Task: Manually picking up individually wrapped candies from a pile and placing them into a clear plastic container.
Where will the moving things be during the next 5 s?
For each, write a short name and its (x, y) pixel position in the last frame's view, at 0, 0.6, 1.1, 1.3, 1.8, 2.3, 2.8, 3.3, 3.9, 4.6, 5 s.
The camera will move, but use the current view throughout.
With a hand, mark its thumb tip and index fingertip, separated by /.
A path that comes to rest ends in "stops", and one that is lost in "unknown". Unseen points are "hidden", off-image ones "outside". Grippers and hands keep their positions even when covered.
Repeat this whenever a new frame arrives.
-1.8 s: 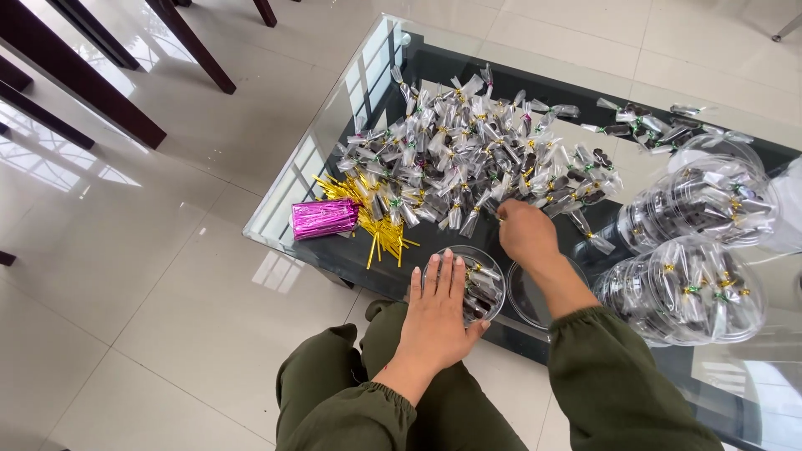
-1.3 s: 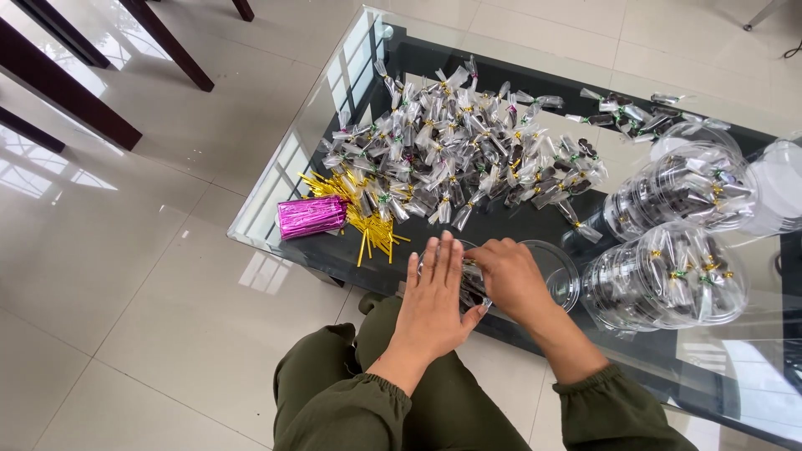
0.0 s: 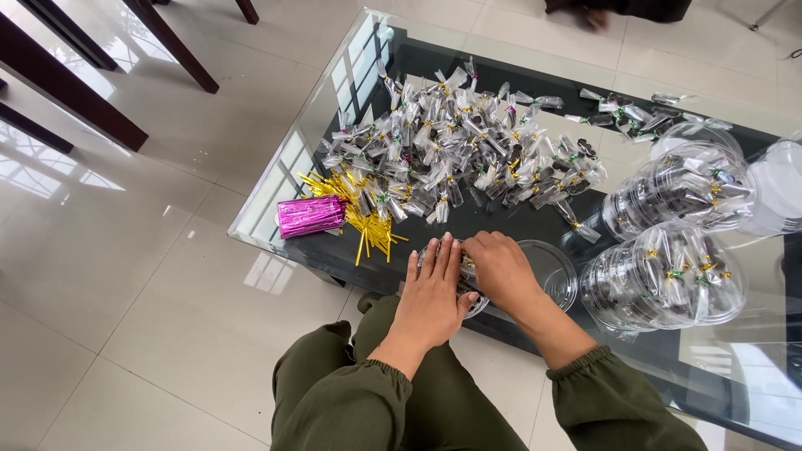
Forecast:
clear round plastic lid: (543, 277) (543, 277) (543, 277) (543, 277) (543, 277) (543, 277) (543, 277) (543, 277) (524, 279) (524, 277) (526, 263)
wrapped candy with gold tie: hidden (457, 185) (509, 229) (503, 254) (459, 251) stops
wrapped candy with gold tie: hidden hidden hidden hidden (435, 205) (435, 205) (435, 208) (449, 279) hidden hidden hidden
left hand: (476, 289)/(458, 247) (476, 291)/(456, 251) (479, 283)/(455, 247) (457, 266)/(450, 236) (391, 258)/(394, 236) (429, 296)/(428, 257) (436, 303)/(423, 266) (416, 291)/(405, 256) (460, 306)/(439, 260) (460, 302)/(430, 254) (400, 282)/(378, 249)
right hand: (477, 255)/(471, 254) (450, 193)/(455, 176) (497, 236)/(495, 225) (493, 259)/(499, 248) (449, 280)/(445, 272) (435, 311)/(433, 297) (436, 206)/(435, 206) (468, 291)/(454, 270) (526, 259)/(527, 245) (501, 308)/(528, 241) (505, 296)/(539, 221)

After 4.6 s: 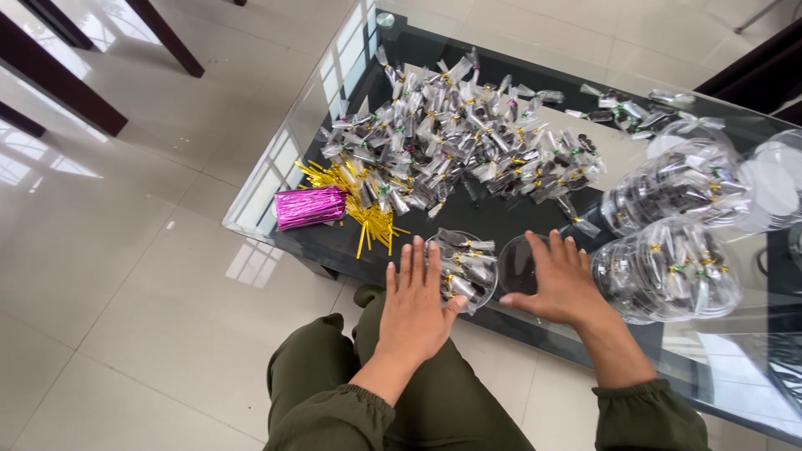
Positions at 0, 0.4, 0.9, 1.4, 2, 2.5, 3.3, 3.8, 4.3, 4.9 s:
clear round plastic container: (461, 271) (449, 273) (449, 273) (449, 273) (444, 264) (444, 268) (444, 267) (445, 267) (460, 277) (433, 402)
clear round plastic lid: (531, 271) (533, 262) (422, 390) (418, 350) (400, 252) (399, 253) (398, 250) (397, 248) (413, 273) (363, 408)
left hand: (466, 295)/(434, 247) (407, 275)/(383, 241) (435, 351)/(420, 322) (451, 320)/(434, 282) (418, 299)/(409, 270) (414, 299)/(410, 270) (415, 300)/(412, 272) (419, 297)/(415, 271) (416, 282)/(416, 273) (392, 366)/(455, 351)
right hand: (503, 301)/(530, 235) (511, 289)/(544, 215) outside/(479, 320) (462, 375)/(468, 279) (418, 302)/(435, 233) (423, 306)/(430, 240) (426, 308)/(428, 239) (429, 310)/(432, 241) (450, 322)/(450, 244) outside/(425, 377)

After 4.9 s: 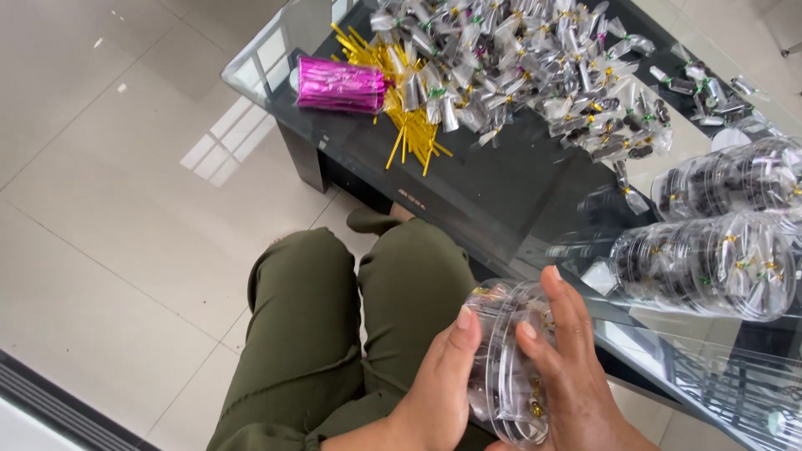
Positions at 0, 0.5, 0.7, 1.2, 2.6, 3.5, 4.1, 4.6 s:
clear round plastic container: (511, 357) (474, 450) (473, 450) outside (475, 448) outside outside outside
clear round plastic lid: (523, 365) outside outside outside outside outside outside outside
left hand: (469, 305)/(539, 303) (428, 401)/(502, 385) (432, 390)/(500, 393) (471, 413)/(569, 427) (447, 433)/(500, 399) (436, 387)/(491, 384) (433, 398)/(501, 408) outside/(489, 372)
right hand: outside/(521, 328) outside/(488, 415) outside/(477, 406) outside/(519, 421) outside/(470, 408) outside/(460, 444) outside outside

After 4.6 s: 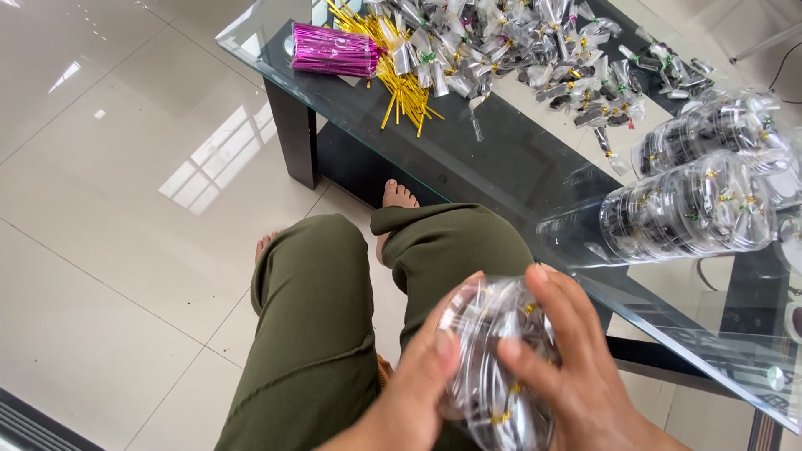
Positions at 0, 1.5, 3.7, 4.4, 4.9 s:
clear round plastic container: (497, 361) (476, 349) hidden hidden (407, 243)
clear round plastic lid: (510, 365) (486, 355) hidden hidden (408, 245)
small bunch of wrapped candies: (673, 70) (673, 70) (673, 70) (643, 64) (577, 27)
left hand: (454, 335)/(497, 281) (462, 359)/(453, 286) (424, 175)/(418, 187) (391, 214)/(397, 216) (413, 195)/(409, 199)
right hand: outside/(506, 344) (467, 411)/(472, 328) (696, 0)/(720, 18) (655, 18)/(674, 44) (574, 13)/(567, 27)

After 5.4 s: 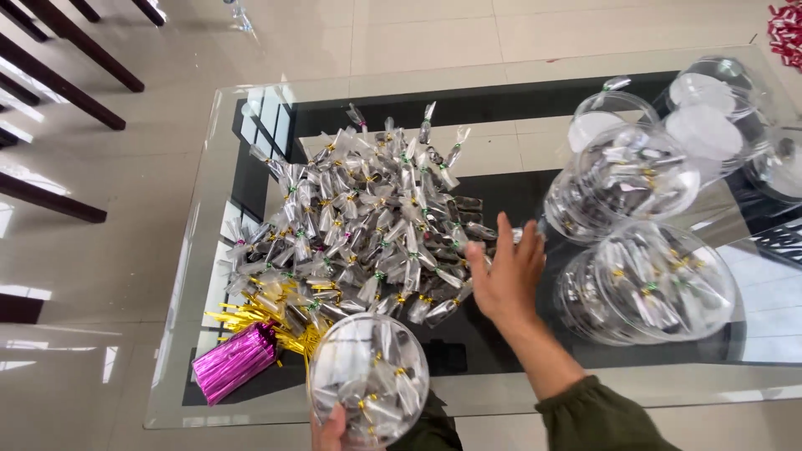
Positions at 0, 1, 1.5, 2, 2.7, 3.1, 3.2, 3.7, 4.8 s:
clear round plastic container: (368, 381) (395, 357) (502, 285) (513, 257) (516, 255) (522, 255) (522, 255) (520, 254) (510, 250)
clear round plastic lid: (368, 380) (394, 354) (505, 285) (515, 256) (518, 254) (523, 253) (524, 253) (520, 252) (511, 248)
stack of empty clear containers: (709, 135) (709, 135) (709, 135) (709, 135) (702, 136) (711, 150) (713, 154) (723, 170) (744, 296)
large pile of wrapped candies: (366, 219) (352, 219) (347, 247) stops
left hand: (342, 412)/(326, 379) (374, 385)/(352, 358) (484, 295)/(450, 283) (499, 263)/(462, 261) (501, 266)/(465, 258) (504, 269)/(467, 252) (505, 268)/(467, 252) (516, 268)/(464, 252) (525, 275)/(467, 255)
right hand: (471, 243)/(498, 217) (463, 196)/(472, 187) (608, 435)/(584, 385) (735, 214)/outside (662, 136)/(760, 120) (678, 164)/(696, 164) (673, 166)/(697, 160) (679, 191)/(774, 187) (517, 265)/(540, 222)

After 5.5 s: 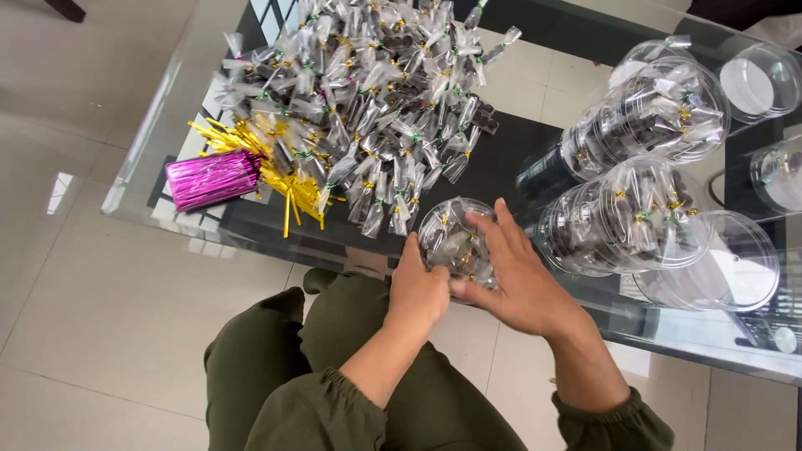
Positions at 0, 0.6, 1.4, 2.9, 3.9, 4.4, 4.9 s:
clear round plastic container: (460, 244) (462, 255) (471, 258) (454, 250) (455, 256) (463, 265) (421, 407)
clear round plastic lid: (461, 242) (467, 253) (528, 244) (456, 251) (457, 255) (467, 265) (436, 410)
left hand: (443, 262)/(409, 236) (436, 278)/(413, 226) (470, 279)/(479, 231) (399, 253)/(404, 232) (417, 254)/(415, 236) (428, 263)/(425, 249) (378, 383)/(446, 360)
right hand: (446, 284)/(471, 213) (449, 303)/(482, 214) (534, 287)/(530, 206) (435, 292)/(465, 217) (437, 304)/(445, 232) (447, 319)/(460, 239) outside/(425, 358)

